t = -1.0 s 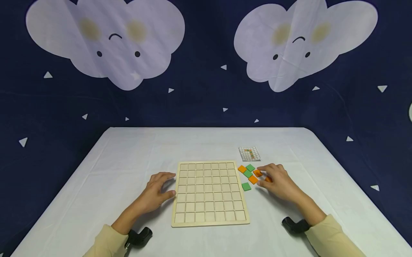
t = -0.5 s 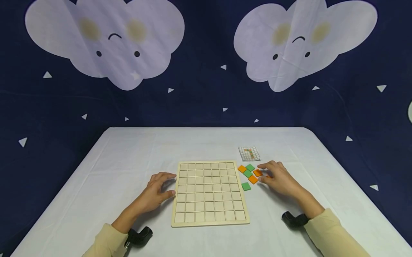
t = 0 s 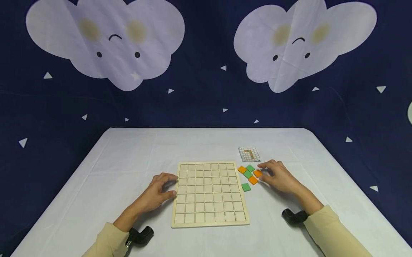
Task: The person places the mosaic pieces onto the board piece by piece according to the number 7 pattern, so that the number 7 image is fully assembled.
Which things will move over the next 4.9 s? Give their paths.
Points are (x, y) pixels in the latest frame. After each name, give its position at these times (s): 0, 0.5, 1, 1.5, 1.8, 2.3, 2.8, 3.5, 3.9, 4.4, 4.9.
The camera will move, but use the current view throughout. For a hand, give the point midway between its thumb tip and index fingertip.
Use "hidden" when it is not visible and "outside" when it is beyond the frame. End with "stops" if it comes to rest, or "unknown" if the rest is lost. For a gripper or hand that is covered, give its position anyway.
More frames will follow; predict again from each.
orange square mosaic tile: (257, 173) (257, 173) (257, 173) (257, 173) (257, 174) (258, 174) (258, 173) (246, 173) (239, 171) (231, 170) (221, 171)
right hand: (260, 172) (261, 172) (260, 173) (260, 174) (261, 175) (261, 176) (261, 174) (248, 174) (242, 172) (235, 171) (224, 173)

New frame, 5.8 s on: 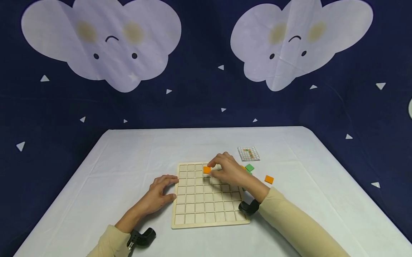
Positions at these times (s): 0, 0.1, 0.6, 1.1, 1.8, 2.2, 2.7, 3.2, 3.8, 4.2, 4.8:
orange square mosaic tile: (207, 170) (205, 170) (201, 170) (199, 170) (199, 172) stops
right hand: (209, 171) (208, 171) (204, 171) (201, 171) (200, 173) (201, 173) (201, 174) (201, 174) (201, 171) (205, 168) (219, 166)

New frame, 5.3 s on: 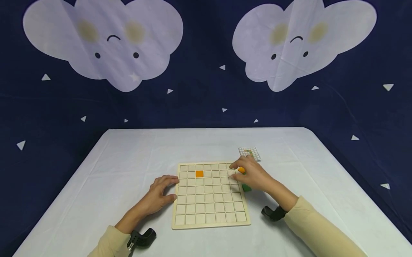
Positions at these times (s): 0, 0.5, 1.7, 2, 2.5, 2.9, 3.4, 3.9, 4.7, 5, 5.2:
green square mosaic tile: (247, 188) (247, 188) (247, 188) (247, 187) (247, 187) (247, 187) (244, 184) (241, 182) (231, 176) (224, 174) (221, 172)
right hand: (231, 173) (240, 180) (246, 188) (248, 189) (249, 189) (249, 189) (247, 186) (243, 183) (233, 177) (227, 175) (223, 174)

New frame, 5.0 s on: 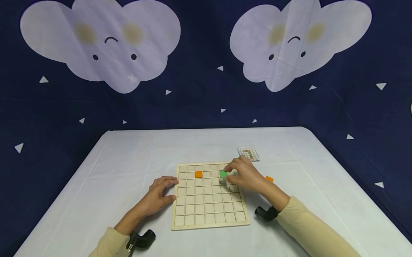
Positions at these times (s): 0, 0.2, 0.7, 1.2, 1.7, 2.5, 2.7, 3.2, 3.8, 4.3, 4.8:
green square mosaic tile: (223, 174) (220, 173) (214, 171) (210, 170) (208, 170) (206, 171) stops
right hand: (226, 176) (222, 175) (216, 172) (212, 171) (209, 170) (208, 172) (208, 174) (207, 175) (207, 176) (207, 174) (214, 170)

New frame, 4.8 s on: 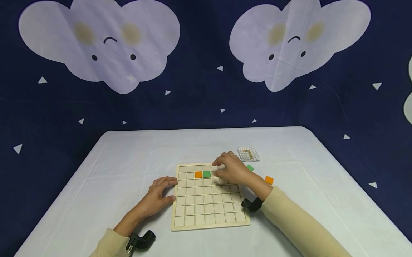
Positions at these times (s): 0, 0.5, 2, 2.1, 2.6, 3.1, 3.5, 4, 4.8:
right hand: (214, 170) (230, 169) (268, 179) (268, 179) (270, 181) (272, 182) (272, 181) (273, 181) (269, 179)

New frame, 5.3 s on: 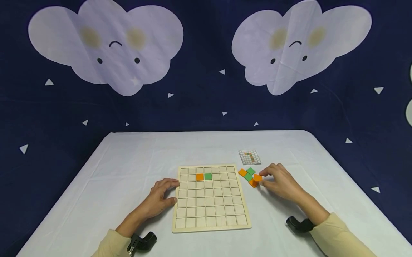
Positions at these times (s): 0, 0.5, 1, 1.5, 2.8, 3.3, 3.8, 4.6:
orange square mosaic tile: (257, 178) (249, 176) (242, 174) (236, 173) (220, 171) (217, 172) stops
right hand: (262, 179) (252, 178) (246, 175) (239, 174) (223, 172) (219, 173) (219, 175) (218, 177)

